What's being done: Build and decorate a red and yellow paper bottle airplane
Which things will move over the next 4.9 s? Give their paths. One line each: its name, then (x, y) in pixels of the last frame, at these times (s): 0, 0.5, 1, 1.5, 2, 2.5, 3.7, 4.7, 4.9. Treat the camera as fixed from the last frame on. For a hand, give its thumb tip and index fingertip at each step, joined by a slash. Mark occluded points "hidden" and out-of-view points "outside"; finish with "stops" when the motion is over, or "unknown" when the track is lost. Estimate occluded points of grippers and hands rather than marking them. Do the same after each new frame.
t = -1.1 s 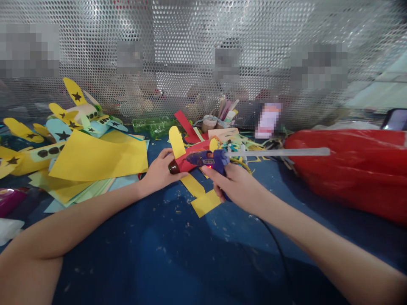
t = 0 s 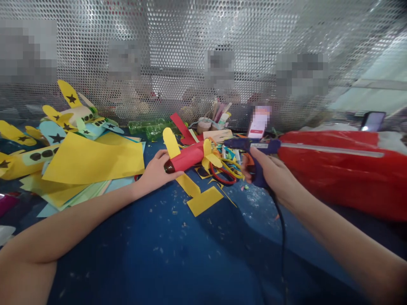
blue hot glue gun: (256, 152) (209, 169) (210, 168) (216, 162) (218, 159) (210, 168) (260, 163) (269, 181) (269, 181)
right hand: (245, 146)/(244, 164) (195, 175)/(212, 198) (199, 172)/(216, 195) (204, 167)/(220, 188) (207, 164)/(220, 183) (198, 173)/(213, 193) (255, 156)/(245, 171) (211, 197)/(201, 190) (211, 196)/(208, 194)

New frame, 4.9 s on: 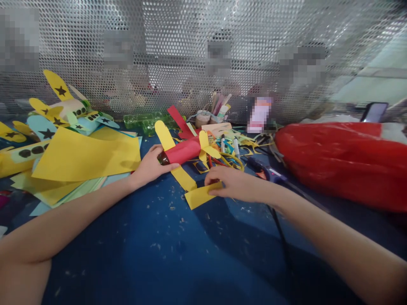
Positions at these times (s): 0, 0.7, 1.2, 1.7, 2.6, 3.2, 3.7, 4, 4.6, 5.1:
yellow paper strip: (203, 195) (184, 151) (184, 152) (185, 149) (211, 171) (195, 129) (189, 122) (189, 121) (193, 123) (193, 124)
red and yellow scissors: (226, 163) (226, 163) (226, 163) (226, 163) (225, 167) (259, 157) (230, 170) stops
left hand: (179, 164)/(171, 152) (181, 167)/(175, 149) (169, 154)/(175, 154) (155, 142)/(160, 141) (203, 170)/(199, 168) (191, 135)/(186, 136) (186, 127)/(179, 130) (188, 128)/(180, 130) (191, 128)/(182, 131) (193, 128)/(182, 132)
right hand: (210, 191)/(207, 189) (189, 143)/(190, 143) (188, 143)/(189, 143) (193, 138)/(194, 138) (221, 166)/(228, 166) (249, 141)/(238, 162) (221, 174)/(224, 184) (216, 172)/(224, 183) (217, 175)/(234, 187) (217, 177)/(236, 189)

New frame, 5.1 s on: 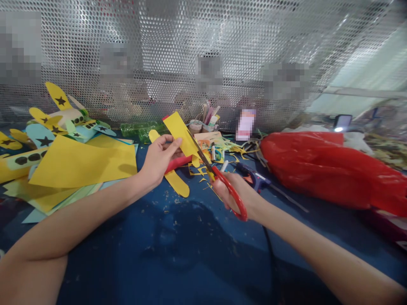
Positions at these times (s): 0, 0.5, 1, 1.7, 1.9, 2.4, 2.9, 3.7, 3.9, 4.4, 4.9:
yellow paper strip: (181, 135) (181, 135) (180, 140) (186, 145) (186, 144) (187, 144) (186, 145) (190, 151) (191, 151) (188, 154) (181, 162)
red and yellow scissors: (215, 172) (214, 172) (212, 174) (211, 171) (211, 171) (211, 170) (211, 170) (209, 168) (208, 168) (223, 152) (211, 172)
left hand: (184, 137)/(175, 141) (184, 136)/(176, 140) (185, 137)/(185, 139) (191, 143)/(192, 144) (192, 144)/(191, 144) (189, 138)/(190, 141) (184, 135)/(183, 140) (187, 141)/(186, 146) (188, 141)/(187, 147) (183, 144)/(185, 148) (179, 159)/(185, 153)
right hand: (205, 180)/(223, 190) (207, 180)/(222, 190) (209, 184)/(212, 194) (205, 178)/(210, 189) (206, 177)/(213, 189) (205, 176)/(217, 188) (207, 179)/(219, 188) (200, 171)/(203, 187) (200, 169)/(205, 184) (208, 151)/(214, 164) (203, 151)/(204, 153)

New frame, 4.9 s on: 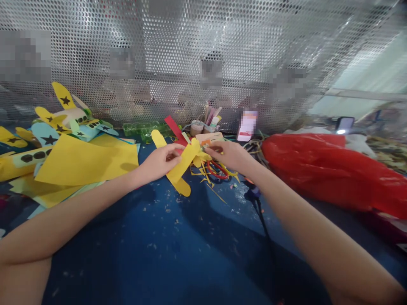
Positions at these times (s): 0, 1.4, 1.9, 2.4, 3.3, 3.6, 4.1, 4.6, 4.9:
yellow paper strip: (183, 162) (176, 153) (177, 154) (177, 154) (174, 157) (173, 157) (172, 158) (175, 156) (176, 154)
left hand: (181, 158)/(187, 153) (161, 151)/(160, 155) (164, 156)/(160, 154) (166, 157)/(162, 154) (167, 158)/(163, 154) (164, 156)/(163, 155) (164, 157)/(163, 155) (163, 157)/(162, 155) (172, 159)/(163, 155)
right hand: (205, 151)/(206, 153) (183, 146)/(184, 148) (184, 148)/(183, 150) (184, 148)/(183, 150) (178, 154)/(175, 152) (175, 156)/(171, 153) (174, 158)/(168, 157) (187, 153)/(182, 150) (188, 150)/(181, 148)

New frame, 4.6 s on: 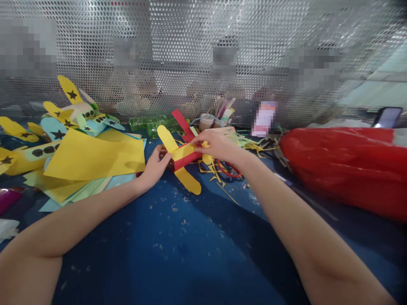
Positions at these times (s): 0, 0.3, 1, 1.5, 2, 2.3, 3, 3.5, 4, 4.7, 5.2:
blue hot glue gun: (280, 179) (280, 179) (280, 179) (277, 178) (301, 162) (279, 159) (239, 164) (273, 157) (335, 164) (297, 168) (233, 178)
left hand: (170, 153)/(169, 150) (179, 155)/(170, 151) (176, 158)/(177, 149) (178, 162)/(180, 146) (182, 165)/(178, 147) (169, 153)/(160, 135) (182, 156)/(181, 157) (208, 150)/(203, 143) (208, 122)/(208, 128) (202, 128)/(200, 131) (180, 155)/(178, 160)
right hand: (196, 149)/(190, 146) (197, 145)/(190, 144) (232, 137)/(237, 142) (263, 182)/(291, 195) (287, 165)/(288, 163) (249, 165)/(248, 160) (219, 165)/(216, 176) (238, 160)/(232, 169) (267, 156)/(258, 163) (239, 162)/(229, 172) (207, 177)/(208, 190)

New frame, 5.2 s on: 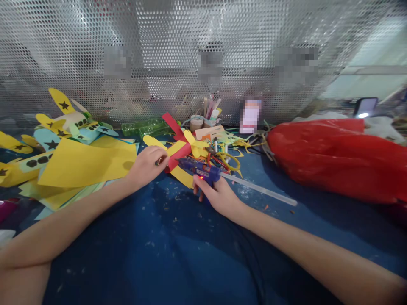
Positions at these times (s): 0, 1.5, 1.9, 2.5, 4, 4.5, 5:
blue hot glue gun: (203, 173) (190, 161) (194, 157) (195, 155) (205, 147) (199, 147) (198, 147)
right hand: (191, 175)/(195, 187) (180, 166)/(191, 181) (183, 162)/(194, 177) (184, 161)/(196, 178) (192, 153)/(202, 166) (188, 152)/(200, 165) (188, 152)/(200, 166)

